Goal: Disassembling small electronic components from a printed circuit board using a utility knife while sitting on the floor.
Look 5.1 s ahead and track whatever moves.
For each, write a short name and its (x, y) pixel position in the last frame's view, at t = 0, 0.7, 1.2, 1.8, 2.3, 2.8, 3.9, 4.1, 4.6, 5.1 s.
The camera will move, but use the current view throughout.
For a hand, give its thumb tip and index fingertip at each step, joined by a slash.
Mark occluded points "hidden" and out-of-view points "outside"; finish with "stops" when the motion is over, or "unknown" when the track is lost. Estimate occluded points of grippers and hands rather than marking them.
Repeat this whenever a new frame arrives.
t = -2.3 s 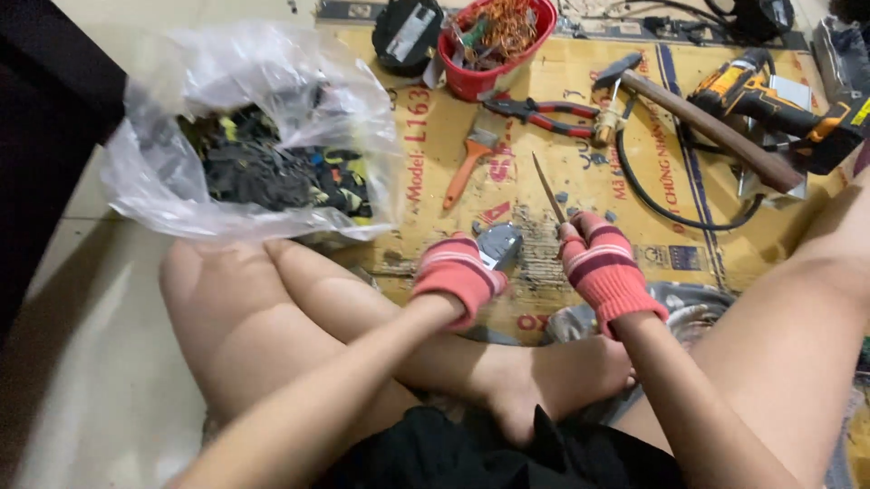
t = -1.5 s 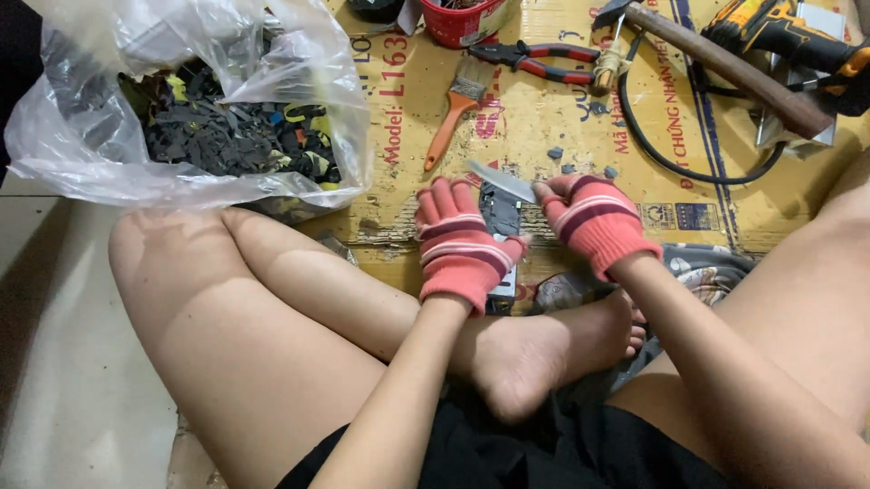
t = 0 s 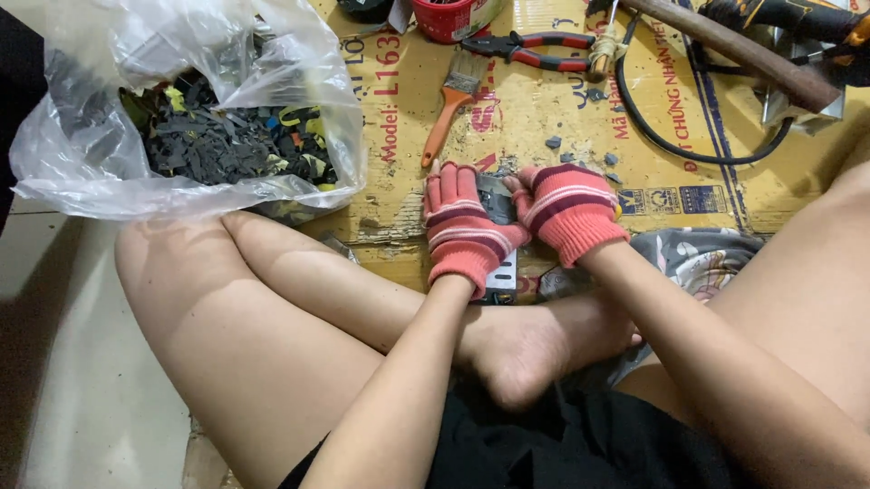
left hand: (517, 226)/(472, 174) (519, 234)/(477, 164) (514, 231)/(481, 173) (515, 204)/(482, 180) (512, 209)/(479, 142) (510, 214)/(479, 141) (524, 228)/(472, 180) (522, 226)/(474, 181) (516, 226)/(481, 174) (521, 220)/(483, 178)
right hand: (520, 191)/(522, 193) (519, 176)/(520, 191) (518, 180)/(525, 192) (515, 188)/(526, 203) (511, 192)/(530, 201) (505, 195)/(533, 197) (525, 191)/(529, 200) (526, 192)/(533, 209) (520, 195)/(527, 213) (515, 197)/(523, 210)

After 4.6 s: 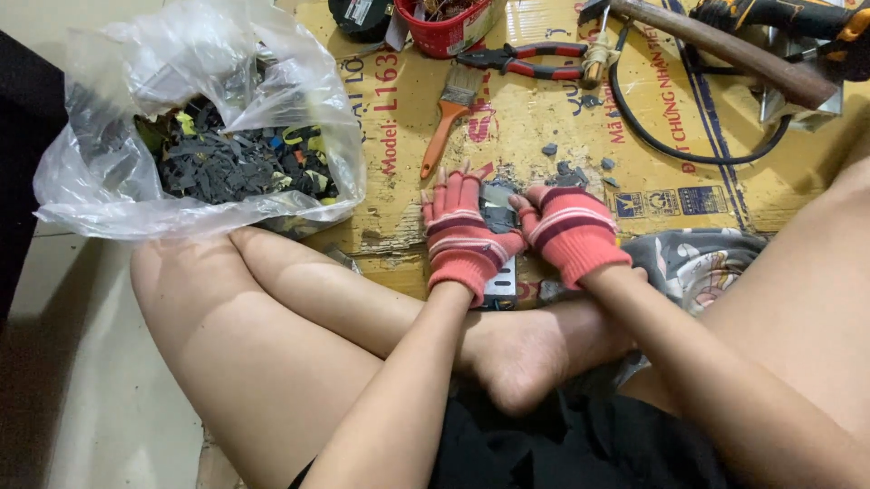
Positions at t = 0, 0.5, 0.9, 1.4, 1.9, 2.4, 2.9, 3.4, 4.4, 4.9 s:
steel-bladed utility knife: (506, 198) (501, 200) (508, 199) (499, 192) (499, 203) (500, 205) (499, 210) (503, 209) (572, 144) (518, 220)
left hand: (514, 233)/(478, 183) (517, 227)/(479, 187) (519, 239)/(469, 179) (511, 238)/(468, 189) (513, 227)/(474, 194) (512, 226)/(476, 196) (505, 226)/(473, 190) (504, 226)/(445, 157) (528, 236)/(468, 169) (519, 238)/(486, 246)
right hand: (516, 203)/(524, 220) (511, 204)/(520, 217) (526, 205)/(525, 208) (513, 202)/(524, 211) (515, 209)/(524, 216) (517, 213)/(524, 221) (514, 221)/(519, 221) (518, 223)/(522, 224) (587, 178)/(584, 170) (538, 224)/(542, 229)

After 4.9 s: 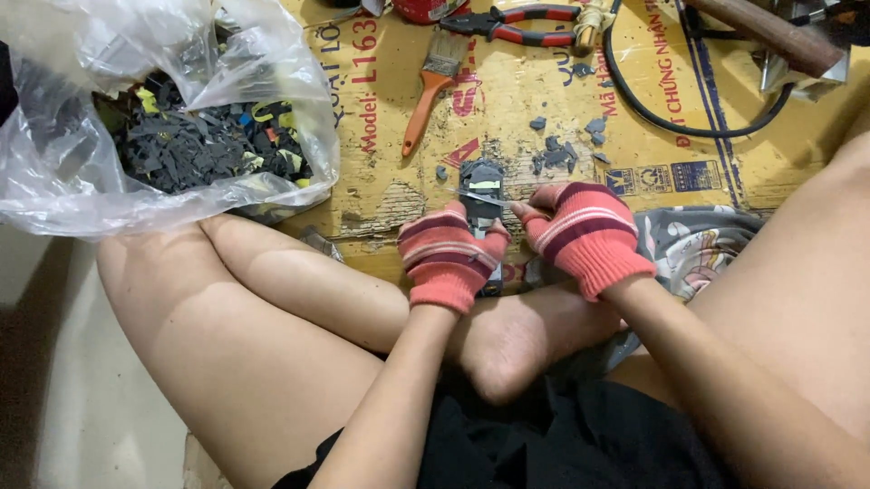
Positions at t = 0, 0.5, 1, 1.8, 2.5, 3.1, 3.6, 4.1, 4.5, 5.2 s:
steel-bladed utility knife: (499, 202) (499, 200) (494, 195) (487, 180) (563, 163) (572, 208) (560, 206) (570, 201) (552, 192) (526, 182)
circuit board with gray coating: (481, 212) (482, 212) (481, 210) (484, 206) (503, 203) stops
left hand: (501, 221)/(468, 229) (505, 224)/(469, 229) (504, 222)/(472, 225) (505, 216)/(460, 204) (499, 210)/(456, 166) (502, 226)/(472, 192) (498, 228)/(470, 188) (499, 230)/(472, 188) (495, 230)/(472, 190) (500, 223)/(467, 183)
right hand: (520, 206)/(525, 210) (528, 209)/(528, 206) (517, 205)/(523, 213) (515, 181)/(514, 185) (594, 166)/(596, 182) (601, 215)/(607, 211) (591, 214)/(596, 198) (597, 208)/(604, 197) (589, 200)/(580, 190) (552, 198)/(557, 191)

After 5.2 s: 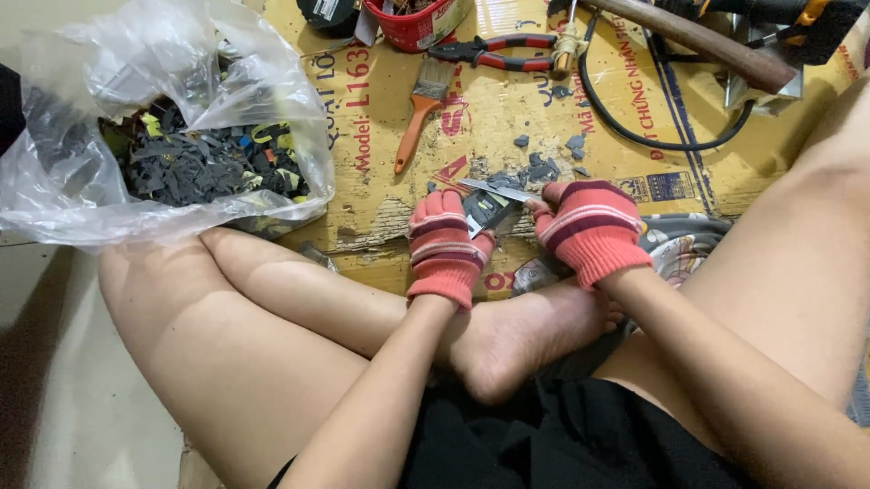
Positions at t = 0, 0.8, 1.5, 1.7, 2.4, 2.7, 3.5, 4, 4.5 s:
steel-bladed utility knife: (511, 193) (479, 180) (514, 200) (518, 202) (499, 193) (486, 191) (542, 172) (503, 186) (505, 196)
left hand: (489, 233)/(456, 196) (489, 234)/(455, 198) (513, 232)/(462, 194) (509, 231)/(467, 203) (509, 231)/(469, 202) (507, 232)/(468, 205) (472, 228)/(466, 191) (503, 233)/(478, 176) (503, 233)/(479, 194)
right hand: (535, 207)/(541, 201) (512, 190)/(499, 170) (540, 206)/(534, 183) (544, 204)/(536, 178) (528, 204)/(516, 174) (520, 202)/(502, 175) (574, 196)/(566, 189) (518, 181)/(524, 195) (518, 190)/(527, 205)

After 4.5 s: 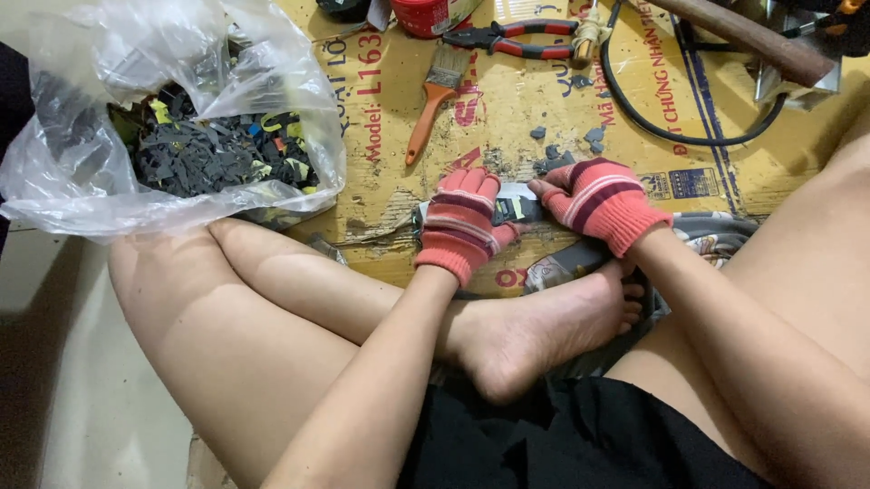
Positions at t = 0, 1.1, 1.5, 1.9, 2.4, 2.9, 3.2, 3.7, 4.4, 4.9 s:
steel-bladed utility knife: (522, 192) (534, 184) (529, 156) (517, 162) (521, 186) (516, 159) (517, 166) (520, 166) (523, 170) (524, 177)
circuit board with gray coating: (504, 209) (505, 206) (500, 187) (500, 185) (502, 195) stops
left hand: (519, 230)/(494, 189) (522, 224)/(493, 166) (516, 214)/(475, 135) (514, 210)/(484, 151) (515, 212)/(489, 175) (514, 214)/(486, 145) (517, 215)/(486, 156) (517, 217)/(489, 153) (526, 216)/(493, 136) (517, 218)/(489, 161)
right hand: (536, 187)/(544, 202) (551, 182)/(558, 192) (553, 155)/(560, 168) (533, 167)/(542, 171) (525, 185)/(535, 191) (529, 163)/(543, 173) (531, 167)/(546, 179) (530, 175)/(548, 186) (536, 174)/(544, 180) (536, 182)/(544, 189)

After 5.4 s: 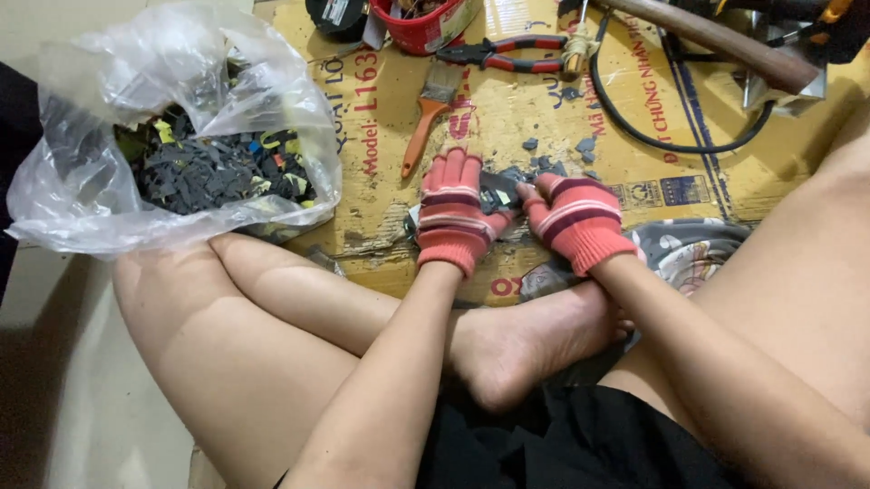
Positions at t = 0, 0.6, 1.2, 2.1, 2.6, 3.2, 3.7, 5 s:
steel-bladed utility knife: (508, 183) (507, 185) (505, 177) (506, 179) (506, 180) (519, 160) (509, 174) (486, 189)
left hand: (507, 215)/(478, 162) (507, 219)/(478, 167) (501, 217)/(473, 159) (509, 217)/(478, 161) (511, 217)/(478, 165) (498, 208)/(464, 138) (501, 212)/(468, 152) (499, 198)/(471, 159)
right hand: (522, 188)/(531, 200) (523, 189)/(534, 200) (516, 179)/(528, 188) (519, 188)/(531, 192) (521, 188)/(531, 193) (535, 179)/(550, 190) (520, 182)/(532, 187) (504, 203)/(514, 208)

